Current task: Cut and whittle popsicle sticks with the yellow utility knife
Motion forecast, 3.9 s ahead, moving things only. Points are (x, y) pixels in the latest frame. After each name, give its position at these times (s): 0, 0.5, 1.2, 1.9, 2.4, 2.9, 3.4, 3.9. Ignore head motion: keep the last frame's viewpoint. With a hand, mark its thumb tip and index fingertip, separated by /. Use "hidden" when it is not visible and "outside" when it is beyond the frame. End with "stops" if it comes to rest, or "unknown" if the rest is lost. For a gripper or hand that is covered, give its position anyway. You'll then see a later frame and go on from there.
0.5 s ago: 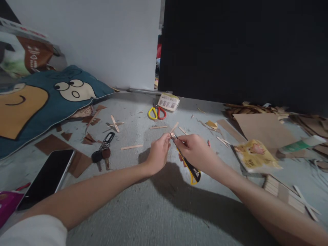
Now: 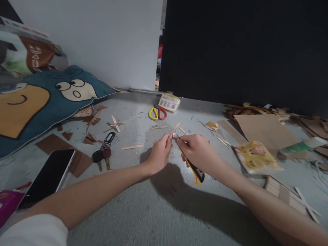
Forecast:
right hand: (177, 141)/(183, 156) (174, 139)/(179, 150) (178, 138)/(184, 152) (178, 140)/(182, 153) (176, 140)/(182, 154) (184, 136)/(191, 153) (179, 141)/(185, 156) (181, 143)/(185, 155)

